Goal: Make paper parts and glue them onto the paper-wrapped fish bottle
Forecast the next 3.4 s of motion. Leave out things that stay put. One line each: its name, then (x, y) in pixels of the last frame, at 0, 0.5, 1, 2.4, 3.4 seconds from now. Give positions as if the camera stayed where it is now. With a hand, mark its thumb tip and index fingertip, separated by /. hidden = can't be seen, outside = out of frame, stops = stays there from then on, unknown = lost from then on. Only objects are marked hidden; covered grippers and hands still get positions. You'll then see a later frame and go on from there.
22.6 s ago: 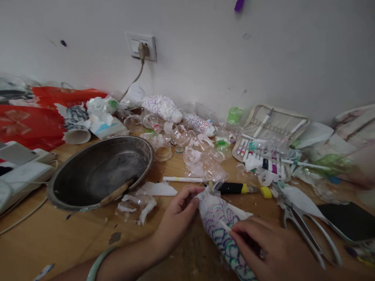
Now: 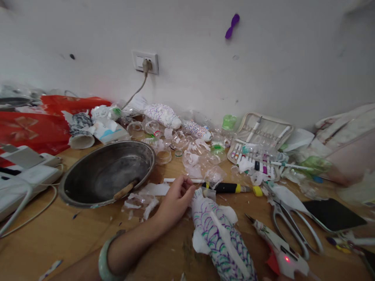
left hand: (194, 186)/(193, 186) (190, 183)/(188, 168) (192, 186)/(193, 175) (190, 182)/(191, 171) (193, 191)/(195, 180)

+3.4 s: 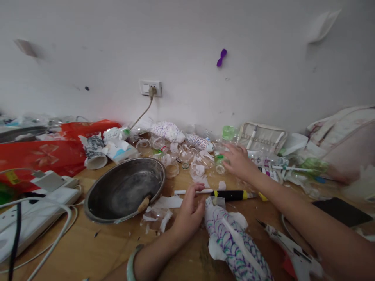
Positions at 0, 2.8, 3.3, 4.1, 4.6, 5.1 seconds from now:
white tissue piece: hidden (289, 195) (294, 184) (215, 172) (205, 165) (205, 165)
clear plastic bottle: (261, 159) (261, 159) (261, 159) (259, 158) (231, 175) (260, 235)
right hand: (223, 161)/(220, 156) (296, 196)/(301, 202) (302, 188)/(304, 195) (243, 162)/(245, 156) (254, 179)/(239, 176) outside

